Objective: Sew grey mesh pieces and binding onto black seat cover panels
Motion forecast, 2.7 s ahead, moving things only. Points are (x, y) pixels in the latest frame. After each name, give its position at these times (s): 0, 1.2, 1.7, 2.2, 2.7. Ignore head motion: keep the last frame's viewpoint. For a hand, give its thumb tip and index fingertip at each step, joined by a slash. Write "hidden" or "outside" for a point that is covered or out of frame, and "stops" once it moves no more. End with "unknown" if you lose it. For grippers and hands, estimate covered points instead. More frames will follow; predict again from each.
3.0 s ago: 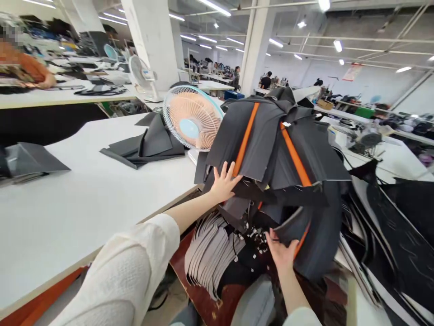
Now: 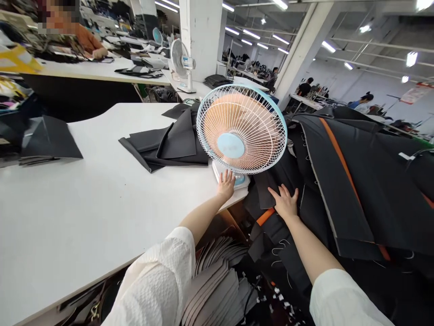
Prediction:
blue and peach desk fan: (239, 134) hidden (245, 141) (233, 135) (233, 135)
stack of black panels with orange stripes: (278, 208) (274, 207) (275, 205) (289, 202) (418, 293)
right hand: (279, 199)/(269, 188) (273, 201)/(265, 189) (271, 202)/(263, 189) (254, 228)/(252, 207) unknown

